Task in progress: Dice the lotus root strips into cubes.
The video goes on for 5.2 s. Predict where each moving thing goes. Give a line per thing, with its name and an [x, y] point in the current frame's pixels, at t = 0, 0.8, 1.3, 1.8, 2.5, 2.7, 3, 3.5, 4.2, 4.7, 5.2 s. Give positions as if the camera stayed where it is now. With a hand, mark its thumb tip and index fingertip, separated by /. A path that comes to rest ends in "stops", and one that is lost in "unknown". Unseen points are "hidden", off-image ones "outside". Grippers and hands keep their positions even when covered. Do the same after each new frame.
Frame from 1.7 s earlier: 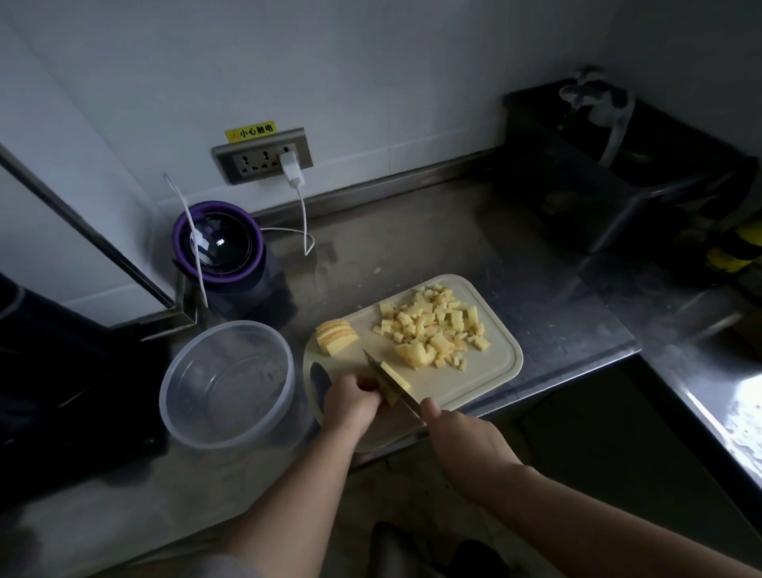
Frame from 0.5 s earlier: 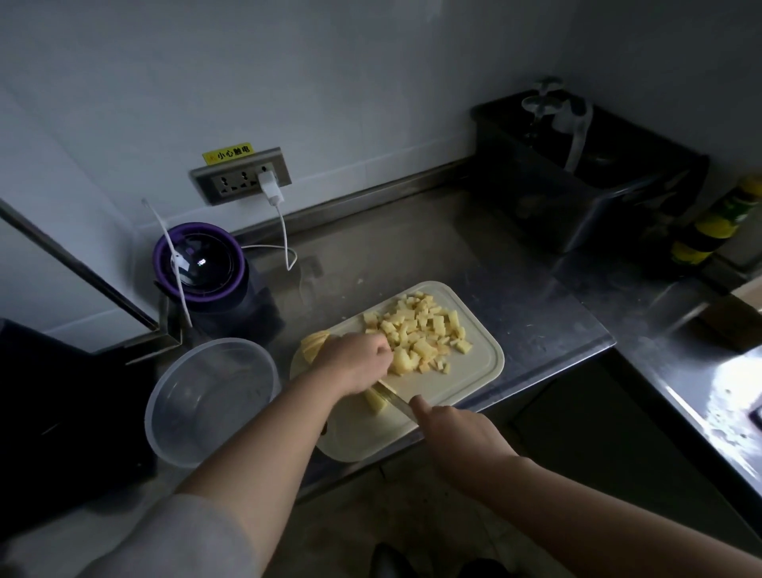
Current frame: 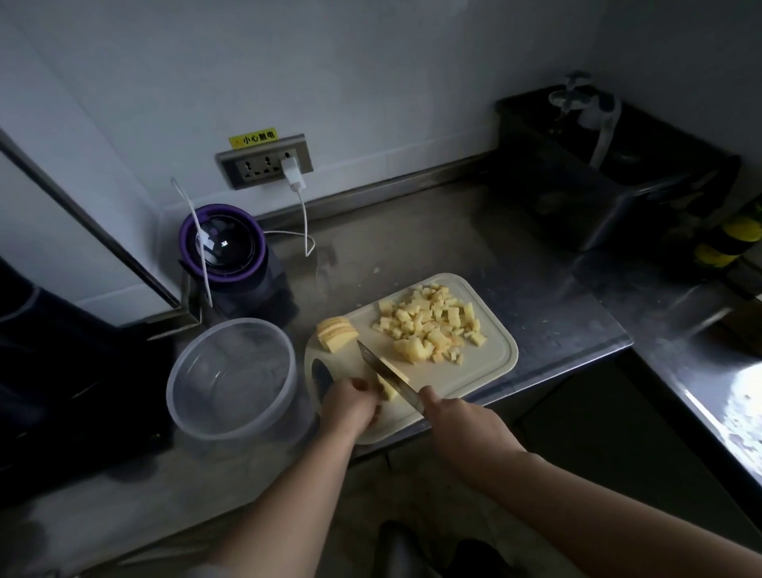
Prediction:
kitchen knife with black handle: [401, 387] [397, 388] [404, 395] [429, 406] [461, 355] [456, 358] [434, 372] [416, 392] [415, 374] [405, 384] [405, 380]
left hand: [379, 383]/[379, 389] [379, 385]/[374, 388] [377, 387]/[371, 387] [384, 387]/[386, 388] [384, 381]/[398, 353] [390, 386]/[393, 356] [402, 389]/[383, 369] [392, 392]/[377, 369] [392, 384]/[376, 361] [388, 378]/[375, 372] [388, 378]/[375, 372]
right hand: [432, 420]/[414, 382] [426, 427]/[409, 384] [433, 439]/[418, 397] [458, 430]/[447, 404] [486, 381]/[469, 342] [484, 386]/[469, 348] [460, 398]/[445, 362] [451, 431]/[431, 393] [448, 406]/[428, 371] [437, 417]/[420, 378] [439, 413]/[418, 376]

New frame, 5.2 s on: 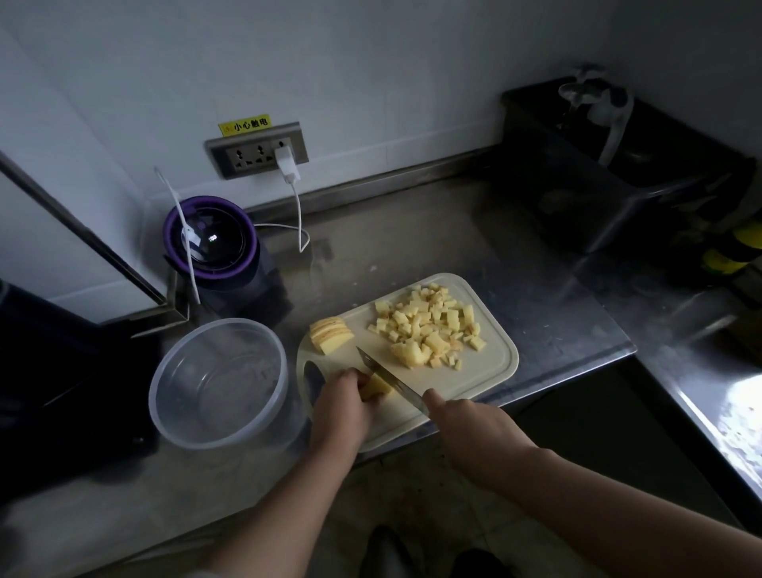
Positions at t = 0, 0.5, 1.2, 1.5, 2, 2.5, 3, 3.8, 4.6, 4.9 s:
kitchen knife with black handle: [401, 387] [408, 384] [398, 397] [394, 401] [416, 386] [414, 386] [414, 389] [409, 390] [390, 400] [395, 397]
left hand: [384, 384]/[370, 376] [377, 386]/[369, 373] [368, 389]/[362, 379] [366, 393]/[361, 377] [377, 387]/[367, 370] [386, 390]/[367, 366] [391, 386]/[375, 365] [376, 400]/[363, 372] [354, 387]/[353, 385] [363, 387]/[356, 382]
right hand: [437, 424]/[415, 384] [437, 421]/[421, 385] [432, 436]/[411, 394] [421, 442]/[407, 397] [451, 419]/[431, 384] [448, 419]/[428, 387] [449, 426]/[429, 392] [444, 422]/[423, 388] [420, 436]/[403, 395] [427, 431]/[412, 397]

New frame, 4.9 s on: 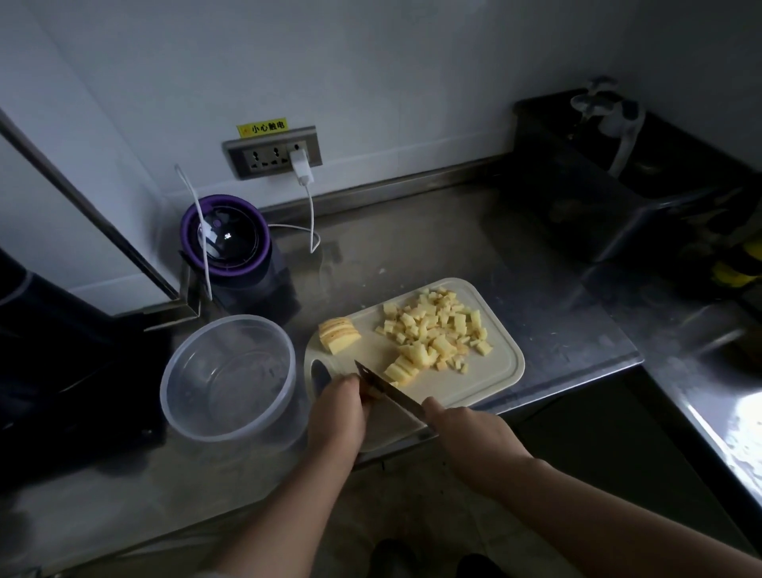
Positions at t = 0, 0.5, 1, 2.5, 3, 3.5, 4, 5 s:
kitchen knife with black handle: [401, 398] [446, 350] [460, 350] [422, 373] [427, 359] [436, 342] [412, 376] [402, 382]
pale yellow lotus root strips: [375, 389] [399, 376] [399, 376] hidden hidden hidden hidden hidden
pale yellow lotus root slices: [342, 341] [342, 341] [342, 341] [345, 332] [346, 330] [352, 339] [360, 393] [378, 381]
left hand: [369, 387]/[362, 382] [380, 360]/[384, 351] [413, 332]/[433, 328] [332, 341]/[340, 326] [335, 337]/[340, 319] [347, 340]/[343, 327] [360, 396]/[355, 400] [378, 384]/[371, 380]
right hand: [433, 433]/[418, 398] [481, 381]/[459, 339] [489, 352]/[457, 326] [463, 375]/[445, 368] [463, 362]/[442, 354] [465, 345]/[448, 337] [446, 386]/[430, 374] [428, 414]/[414, 390]

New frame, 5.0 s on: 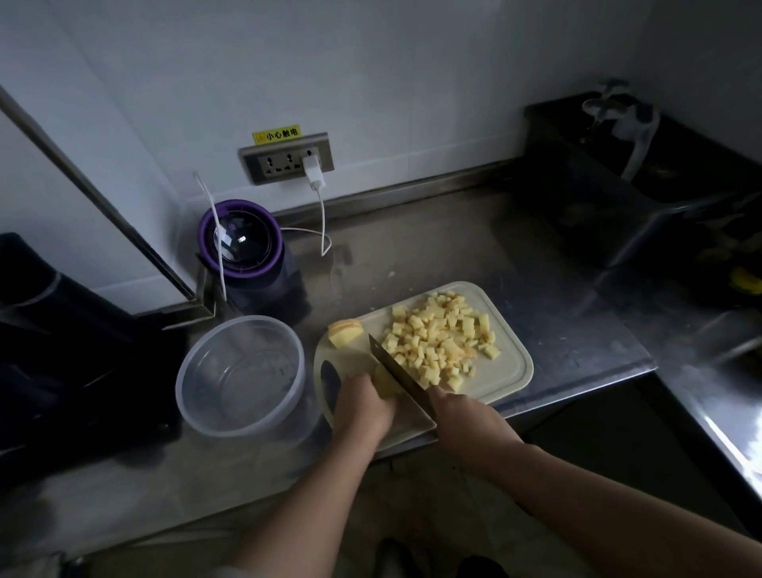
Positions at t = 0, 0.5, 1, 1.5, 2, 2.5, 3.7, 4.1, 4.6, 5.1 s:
kitchen knife with black handle: [410, 384] [407, 382] [452, 357] [434, 359] [397, 387] [393, 385] [386, 378] [392, 386] stops
left hand: [385, 385]/[379, 381] [382, 392]/[382, 390] [418, 334]/[438, 340] [353, 337]/[354, 325] [372, 388]/[370, 385] [379, 388]/[373, 389] [378, 392]/[372, 381] stops
right hand: [434, 416]/[421, 392] [440, 406]/[424, 381] [484, 371]/[455, 339] [471, 384]/[450, 357] [433, 415]/[411, 390] [422, 420]/[407, 390] [415, 409]/[401, 380] [426, 419]/[408, 387] [427, 423]/[406, 388] [423, 423]/[405, 393]

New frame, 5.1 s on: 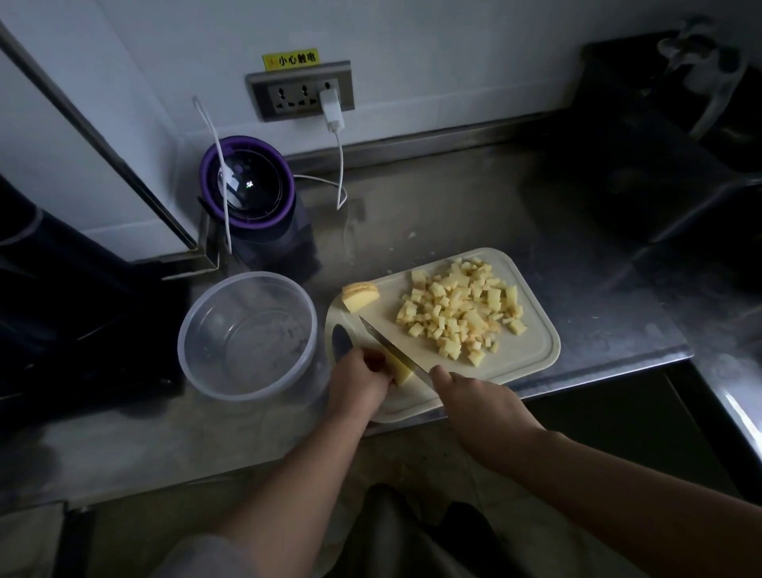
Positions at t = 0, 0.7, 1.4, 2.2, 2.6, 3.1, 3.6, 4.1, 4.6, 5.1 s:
kitchen knife with black handle: [408, 361] [406, 361] [402, 367] [399, 371] [394, 374] [414, 373] [475, 331] [495, 330] [470, 371] [471, 385]
pale yellow lotus root slices: [399, 368] [398, 370] [396, 374] [384, 359] [389, 349] [391, 343] [389, 357] [431, 382] [435, 383] [405, 372]
left hand: [394, 364]/[381, 352] [394, 365]/[386, 359] [387, 367]/[384, 359] [381, 322]/[386, 301] [381, 364]/[407, 329] [382, 358]/[404, 326] [381, 348]/[397, 327] [435, 384]/[422, 364] [430, 372]/[415, 341] [421, 365]/[414, 351]
right hand: [443, 400]/[425, 366] [441, 397]/[424, 367] [434, 408]/[419, 372] [440, 377]/[412, 345] [450, 393]/[422, 364] [475, 392]/[440, 362] [532, 358]/[502, 328] [528, 361]/[510, 334] [502, 399]/[490, 382] [512, 419]/[487, 385]

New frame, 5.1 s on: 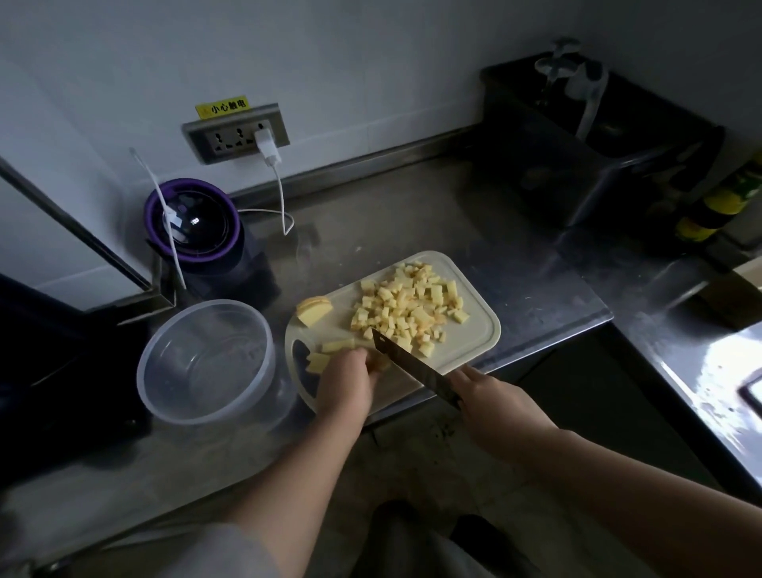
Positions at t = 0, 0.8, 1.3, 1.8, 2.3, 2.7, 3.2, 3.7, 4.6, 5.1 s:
kitchen knife with black handle: [423, 373] [411, 377] [403, 376] [408, 375] [410, 376] [408, 377] [418, 344] [403, 368] [390, 362] [379, 365]
left hand: [377, 364]/[370, 353] [376, 370]/[370, 361] [371, 371]/[367, 359] [376, 364]/[372, 360] [376, 365]/[370, 362] [373, 364]/[370, 358] [348, 335]/[348, 316] [337, 370]/[340, 337] [353, 381]/[341, 348] [354, 378]/[342, 353]
right hand: [461, 396]/[437, 371] [453, 411]/[427, 376] [440, 415]/[422, 388] [453, 410]/[430, 384] [450, 405]/[428, 382] [445, 413]/[427, 383] [448, 372]/[440, 358] [438, 403]/[420, 375] [420, 394]/[405, 370] [407, 406]/[393, 377]

